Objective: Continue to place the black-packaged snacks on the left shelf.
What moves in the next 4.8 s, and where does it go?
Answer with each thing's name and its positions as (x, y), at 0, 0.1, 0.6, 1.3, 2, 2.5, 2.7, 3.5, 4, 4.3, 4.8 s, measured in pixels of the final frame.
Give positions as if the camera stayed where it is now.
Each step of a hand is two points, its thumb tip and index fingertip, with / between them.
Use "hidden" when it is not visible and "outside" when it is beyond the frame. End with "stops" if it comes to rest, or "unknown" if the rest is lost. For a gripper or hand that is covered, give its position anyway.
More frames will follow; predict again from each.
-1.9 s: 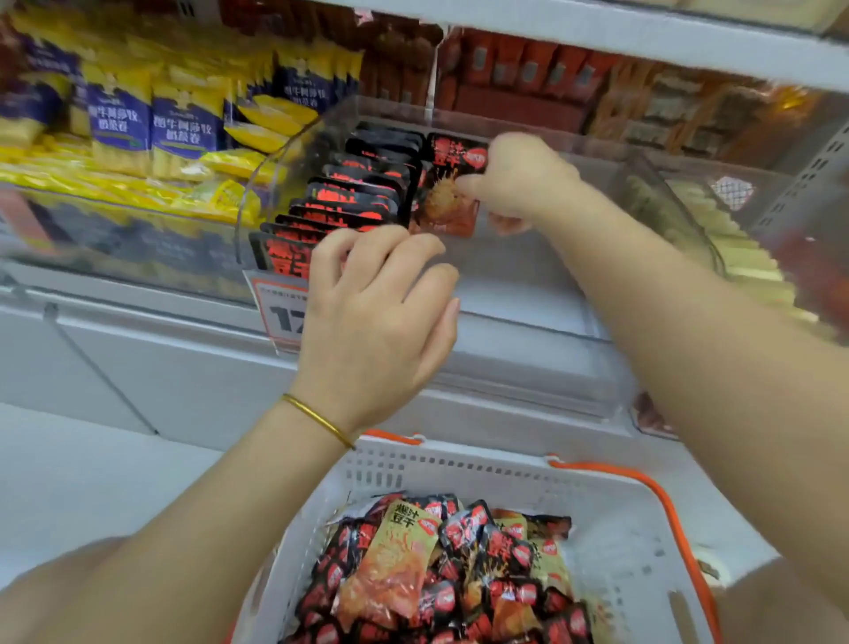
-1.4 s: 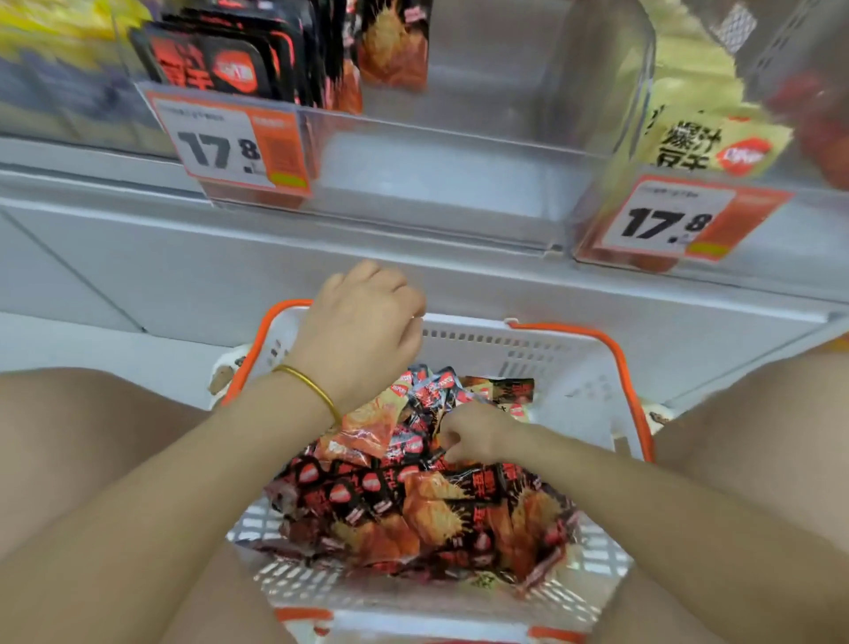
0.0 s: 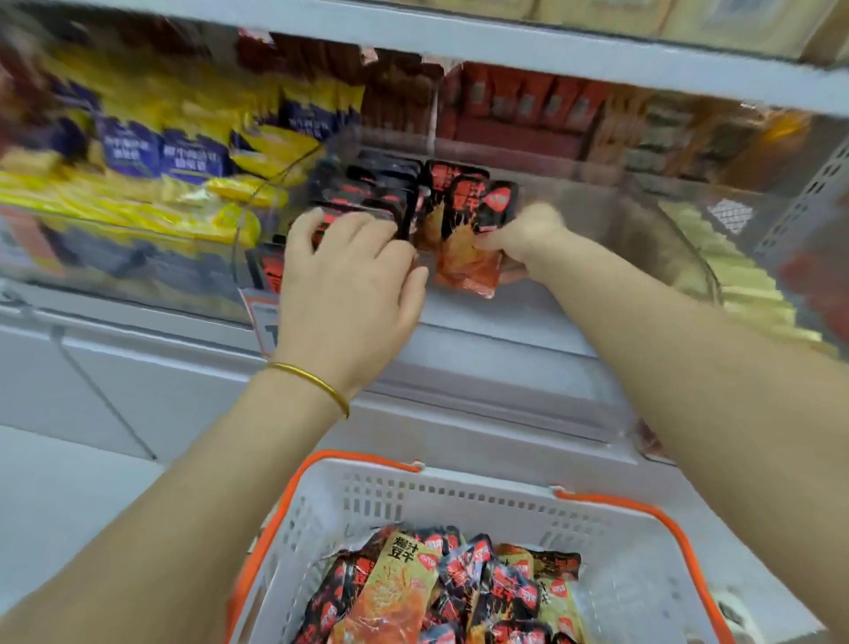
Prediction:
black and orange dried tofu packet: (475, 236) (461, 236) (450, 212) stops
black and orange dried tofu packet: hidden hidden hidden hidden hidden hidden outside (530, 613) (486, 567) (484, 544) (469, 237)
left hand: (416, 269)/(399, 271) (413, 273)/(394, 274) (404, 263)/(389, 269) (402, 265)/(387, 264) (400, 266)/(388, 268) (470, 401)/(465, 390) (472, 506)/(453, 506) (497, 567)/(475, 512) (449, 548)/(464, 503) (491, 478)/(496, 421) (429, 286)/(398, 270)
right hand: (467, 248)/(481, 237) (452, 244)/(468, 238) (460, 217)/(499, 203) (407, 267)/(403, 268) (388, 256)/(409, 210) (535, 290)/(498, 266) (535, 534)/(511, 530) (507, 532)/(517, 526) (516, 526)/(505, 479) (488, 552)/(474, 515) (457, 263)/(470, 244)

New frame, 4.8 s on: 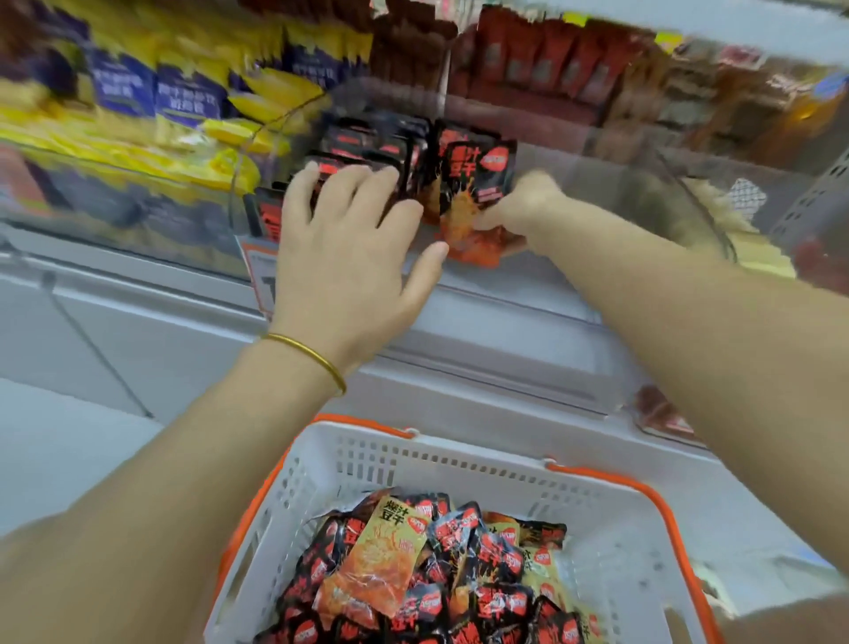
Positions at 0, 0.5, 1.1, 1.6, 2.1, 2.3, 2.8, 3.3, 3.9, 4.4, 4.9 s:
black and orange dried tofu packet: (475, 202) (454, 183) (457, 180) (457, 180) (457, 180) (457, 180) (457, 180) hidden hidden hidden hidden
black and orange dried tofu packet: hidden hidden hidden outside (523, 545) (541, 453) (469, 216) (454, 183) (449, 188) stops
black and orange dried tofu packet: hidden hidden hidden hidden hidden hidden hidden hidden hidden (542, 606) (510, 590)
left hand: (433, 245)/(400, 229) (424, 241)/(399, 233) (495, 355)/(498, 343) (511, 508)/(508, 499) (528, 521)/(517, 507) (548, 425)/(544, 424) (419, 240)/(401, 240) (402, 238)/(397, 237) (504, 344)/(500, 344) (520, 516)/(506, 513) (523, 537)/(505, 516)
right hand: (461, 229)/(476, 211) (449, 200)/(474, 202) (539, 354)/(550, 348) (560, 622)/(555, 622) (548, 479)/(557, 478) (569, 470)/(545, 441) (464, 220)/(480, 209) (461, 189)/(474, 192) (548, 360)/(564, 377) (567, 605)/(562, 610) (523, 545)/(520, 539)

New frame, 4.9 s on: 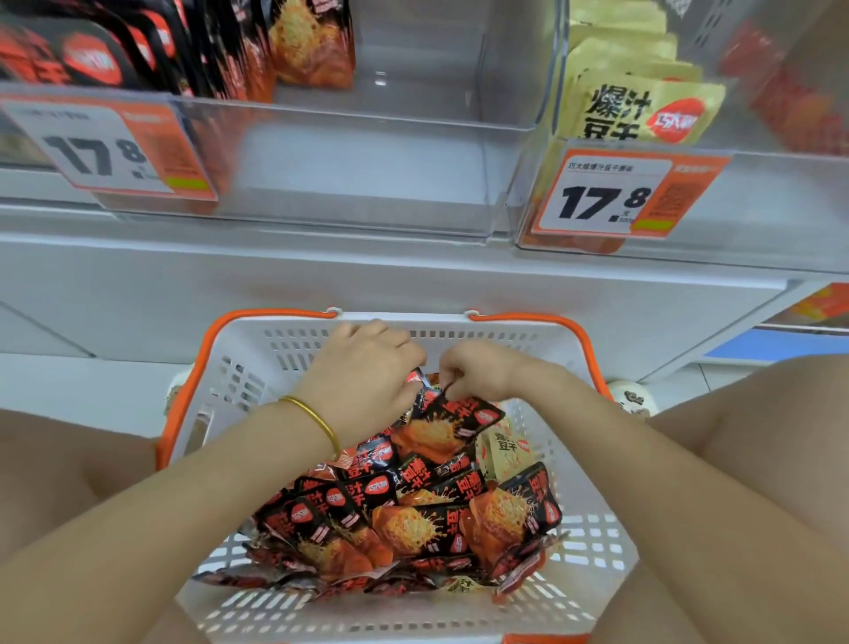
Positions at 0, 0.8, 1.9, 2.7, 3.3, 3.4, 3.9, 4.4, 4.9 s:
black and orange dried tofu packet: (446, 428) outside (324, 25) (311, 37) stops
black and orange dried tofu packet: (509, 513) (509, 513) (509, 513) (509, 513) (509, 513) (509, 513) (475, 493) (397, 339) (310, 12)
left hand: (425, 373)/(417, 362) (204, 5)/(191, 6) (181, 41)/(186, 34) (427, 360)/(424, 357) (427, 379)/(421, 380) (428, 378)/(421, 378) (429, 383)/(432, 366) (395, 326)/(387, 326) (196, 31)/(190, 26)
right hand: (447, 387)/(445, 383) outside outside (519, 458)/(511, 453) (503, 450)/(506, 451) (492, 464)/(495, 447) (488, 459)/(468, 430) (437, 287)/(419, 295) (310, 41)/(319, 10)

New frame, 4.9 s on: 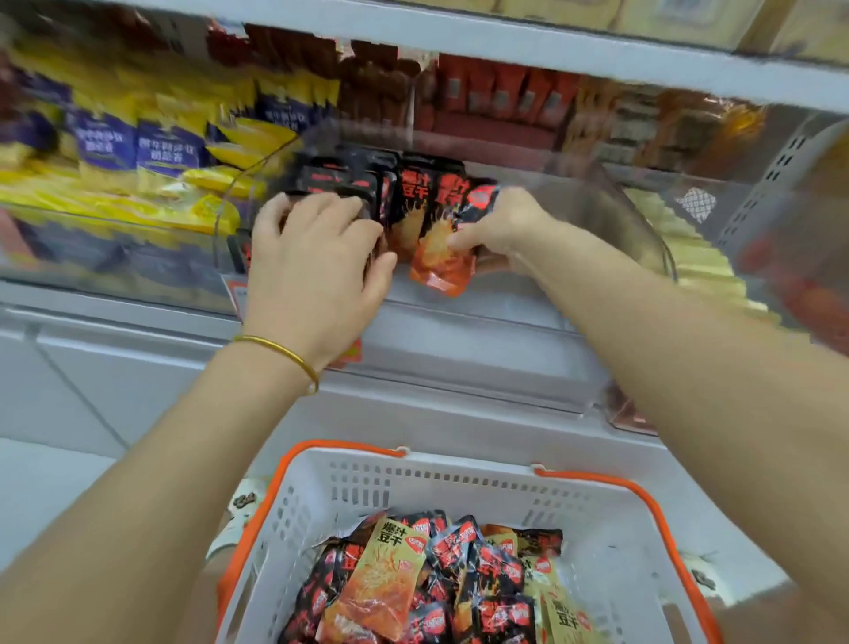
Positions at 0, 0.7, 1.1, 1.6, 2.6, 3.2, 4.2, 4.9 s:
black and orange dried tofu packet: (454, 232) (424, 220) (422, 218) (422, 218) (422, 218) hidden hidden hidden
black and orange dried tofu packet: hidden hidden hidden hidden (473, 525) (436, 227) (418, 218) (418, 218)
left hand: (389, 251)/(373, 240) (373, 248)/(366, 244) (420, 278)/(424, 274) (479, 525)/(460, 509) (476, 481)/(468, 455) (370, 254)/(361, 243) (425, 291)/(433, 281) (497, 505)/(475, 516)
right hand: (443, 245)/(452, 225) (419, 232)/(451, 222) (479, 225)/(497, 206) (538, 546)/(533, 554) (506, 491)/(510, 494) (431, 244)/(442, 216) (476, 203)/(505, 209) outside

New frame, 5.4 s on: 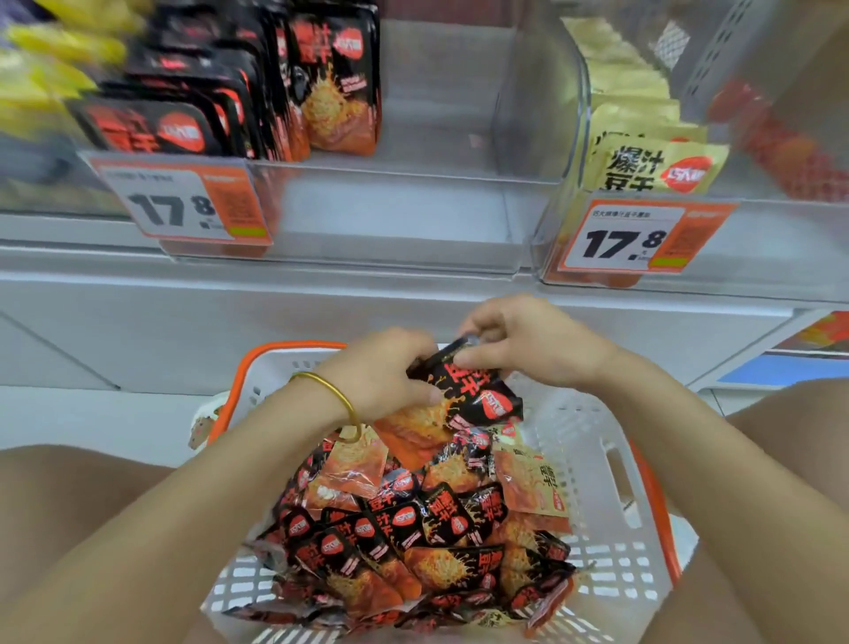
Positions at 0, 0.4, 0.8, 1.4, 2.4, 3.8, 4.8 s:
black and orange dried tofu packet: (444, 405) (384, 30) (342, 89) (334, 83) (330, 106) hidden hidden
black and orange dried tofu packet: (458, 465) (458, 465) (458, 465) (458, 465) (452, 461) (336, 91) (324, 83)
left hand: (443, 394)/(433, 379) (320, 71)/(298, 47) (261, 114)/(255, 104) (260, 115)/(250, 103) (405, 352)/(410, 350) (267, 116)/(266, 132) (395, 368)/(395, 370)
right hand: (450, 358)/(461, 358) (393, 94)/(387, 64) (341, 122)/(373, 109) (338, 120)/(368, 108) (469, 446)/(473, 444) (332, 116)/(357, 117) (442, 477)/(442, 463)

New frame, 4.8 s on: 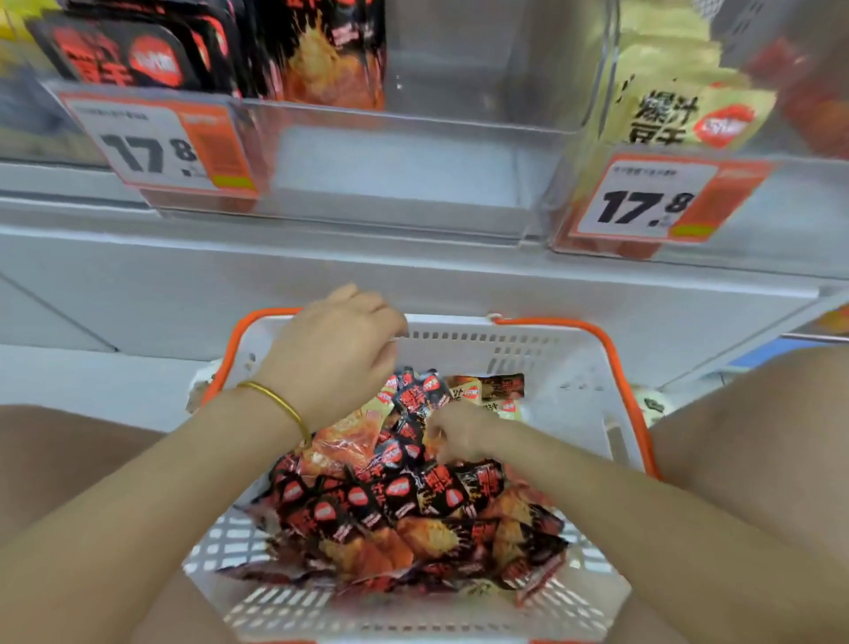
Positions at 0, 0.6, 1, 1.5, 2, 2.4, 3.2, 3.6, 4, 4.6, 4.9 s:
black and orange dried tofu packet: (454, 481) (441, 400) (392, 208) (347, 59) (334, 51) (325, 44) (325, 44) (325, 44) hidden hidden hidden
black and orange dried tofu packet: hidden hidden (436, 416) (436, 416) (436, 416) (436, 416) (430, 415) (411, 347) outside (332, 58) (313, 37)
left hand: (392, 340)/(394, 342) (434, 377)/(431, 351) (396, 164)/(398, 145) (245, 55)/(240, 53) (242, 54)/(248, 64) (300, 107)/(308, 122) (384, 318)/(380, 313) (397, 296)/(390, 272) outside (249, 58)/(245, 62) (234, 45)/(232, 37)
right hand: (439, 453)/(440, 439) (445, 362)/(458, 349) (407, 227)/(394, 200) (351, 71)/(384, 57) (335, 79)/(361, 83) (333, 26)/outside (426, 416)/(443, 406) (413, 345)/(402, 325) (346, 6)/outside (333, 73)/(356, 84) (337, 36)/(367, 13)

